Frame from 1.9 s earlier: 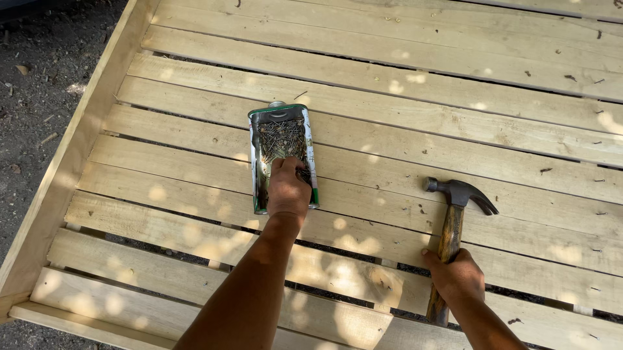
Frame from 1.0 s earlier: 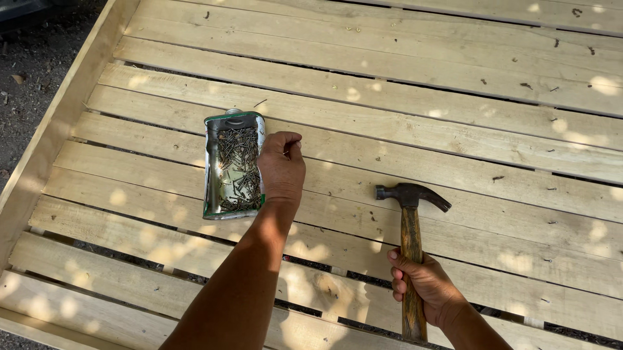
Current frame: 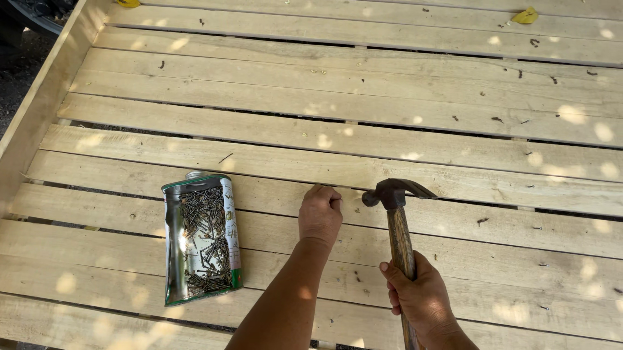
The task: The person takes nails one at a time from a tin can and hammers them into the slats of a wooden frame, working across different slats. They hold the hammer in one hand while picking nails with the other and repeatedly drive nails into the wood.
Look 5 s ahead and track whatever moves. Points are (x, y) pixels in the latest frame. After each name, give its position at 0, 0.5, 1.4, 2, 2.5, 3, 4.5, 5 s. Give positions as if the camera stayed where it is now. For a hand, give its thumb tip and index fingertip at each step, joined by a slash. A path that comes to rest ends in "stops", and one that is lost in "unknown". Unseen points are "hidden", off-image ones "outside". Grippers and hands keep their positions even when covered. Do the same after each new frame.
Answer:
claw hammer with wooden handle: (401, 247) (391, 246) (391, 245) (389, 246) (388, 244) (385, 243) (391, 233) (394, 238)
small metal nail: hidden hidden (337, 200) (343, 201) (348, 204) (350, 203) hidden hidden
left hand: (338, 199)/(337, 201) (331, 210)/(335, 203) (344, 198)/(344, 201) (346, 199)/(345, 200) (349, 205)/(349, 205) (351, 203)/(348, 205) (339, 211)/(343, 209) (336, 211)/(341, 201)
right hand: (379, 260)/(390, 274) (372, 263)/(384, 275) (375, 263)/(386, 275) (374, 267)/(385, 279) (373, 267)/(385, 275) (369, 265)/(385, 273) (374, 254)/(388, 260) (372, 256)/(383, 266)

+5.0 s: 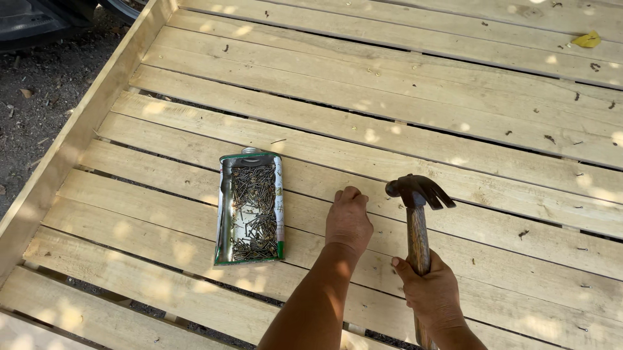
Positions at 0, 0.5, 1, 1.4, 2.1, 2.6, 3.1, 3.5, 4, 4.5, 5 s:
claw hammer with wooden handle: (418, 245) (373, 243) (374, 238) (379, 230) (386, 228) (415, 226) (425, 222) (424, 225) (416, 225) stops
small metal nail: hidden hidden hidden hidden hidden (344, 167) (377, 177) (378, 180) stops
left hand: (361, 211)/(367, 202) (279, 203)/(258, 168) (288, 200)/(292, 196) (272, 201)/(279, 185) (292, 177)/(295, 173) (344, 166)/(349, 165) (377, 178)/(379, 181) (379, 180)/(378, 182) (383, 183)/(381, 183) (381, 187)/(379, 187) (378, 188)/(379, 181)
right hand: (393, 260)/(402, 271) (354, 265)/(367, 274) (354, 258)/(366, 267) (357, 250)/(370, 261) (363, 244)/(375, 258) (391, 239)/(401, 251) (400, 237)/(409, 249) (400, 237)/(408, 250) (396, 240)/(404, 253) (392, 241)/(402, 252) (396, 237)/(406, 251)

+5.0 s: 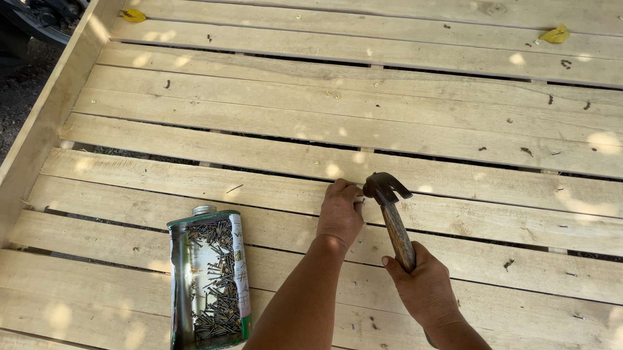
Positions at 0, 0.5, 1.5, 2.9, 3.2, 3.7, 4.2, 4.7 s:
claw hammer with wooden handle: (399, 239) (400, 235) (405, 234) (353, 256) (358, 250) (360, 248) (362, 245) (369, 244)
left hand: (360, 203)/(361, 196) (346, 202)/(350, 205) (344, 205)/(350, 204) (268, 230)/(268, 224) (258, 219)/(261, 215) (274, 228)/(267, 208) (259, 222)/(260, 218) (258, 199)/(250, 188)
right hand: (384, 258)/(396, 270) (385, 253)/(401, 262) (384, 249)/(398, 256) (335, 274)/(353, 289) (341, 269)/(356, 285) (341, 266)/(359, 284) (344, 261)/(359, 276) (348, 260)/(365, 280)

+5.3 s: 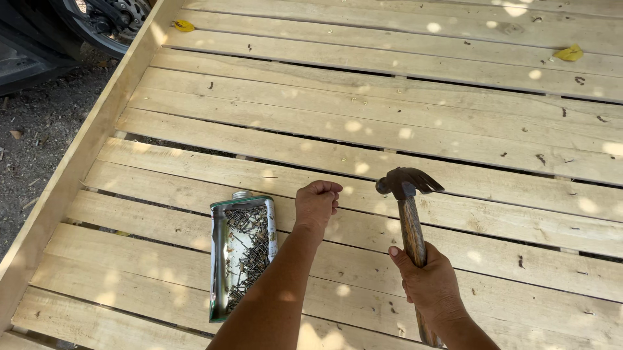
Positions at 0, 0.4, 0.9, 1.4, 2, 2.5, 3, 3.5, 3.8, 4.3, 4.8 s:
claw hammer with wooden handle: (412, 235) (429, 235) (425, 231) (426, 224) (422, 225) (418, 224) (411, 224) (407, 218) (414, 209) (420, 206) (413, 215)
small metal nail: hidden (354, 184) (362, 176) (370, 177) (372, 179) (374, 181) (375, 181) hidden hidden hidden hidden
left hand: (331, 196)/(342, 191) (357, 189)/(363, 187) (365, 180)/(368, 177) (372, 174)/(374, 175) (376, 178)/(376, 180) (377, 182)/(377, 184) (378, 183)/(375, 185) (362, 184)/(365, 185) (364, 185)/(367, 186) (366, 187)/(368, 187) (363, 194)/(372, 187)
right hand: (388, 248)/(401, 267) (404, 243)/(415, 263) (402, 238)/(411, 259) (404, 233)/(413, 252) (401, 235)/(410, 255) (398, 235)/(409, 253) (394, 238)/(408, 254) (389, 235)/(405, 250) (392, 222)/(405, 232) (398, 218)/(408, 230) (396, 229)/(410, 238)

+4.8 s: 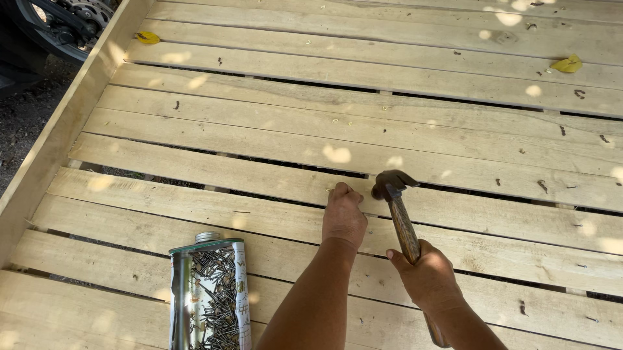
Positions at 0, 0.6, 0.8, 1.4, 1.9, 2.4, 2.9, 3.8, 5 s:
claw hammer with wooden handle: (406, 235) (366, 252) (351, 264) (344, 270) (349, 270) (352, 269) (360, 264) (415, 247) (423, 222)
small metal nail: hidden hidden hidden hidden hidden hidden hidden (341, 189) (362, 171)
left hand: (353, 211)/(362, 203) (321, 218)/(326, 211) (265, 230)/(268, 221) (260, 252)/(264, 246) (253, 246)/(255, 238) (263, 246)/(269, 239) (264, 233)/(272, 225) (345, 190)/(349, 189) (364, 171)/(368, 172)
right hand: (387, 251)/(403, 259) (345, 270)/(363, 284) (330, 284)/(345, 292) (329, 291)/(342, 302) (330, 291)/(347, 302) (333, 290)/(351, 303) (340, 284)/(360, 299) (390, 260)/(404, 281) (400, 232)/(408, 250)

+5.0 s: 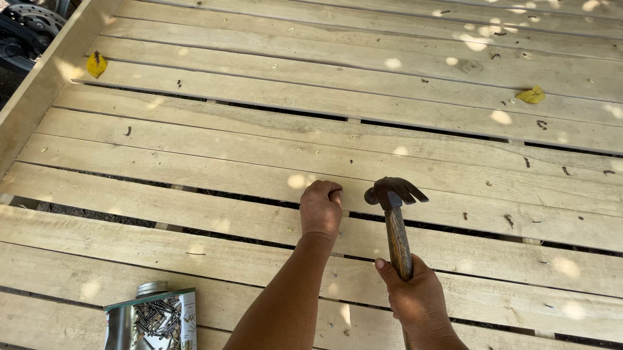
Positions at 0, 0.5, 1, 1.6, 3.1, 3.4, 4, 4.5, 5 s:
claw hammer with wooden handle: (398, 247) (395, 246) (391, 249) (382, 232) (388, 231) (381, 230) (392, 219) (391, 242) (386, 229)
small metal nail: (337, 192) (342, 193) (347, 194) (348, 191) (350, 191) (350, 190) (350, 189) hidden hidden
right hand: (375, 259)/(384, 277) (377, 259)/(386, 280) (372, 263)/(385, 282) (364, 248)/(381, 262) (367, 245)/(382, 266) (363, 249)/(380, 269) (367, 233)/(380, 244) (364, 248)/(379, 262) (367, 245)/(385, 259)

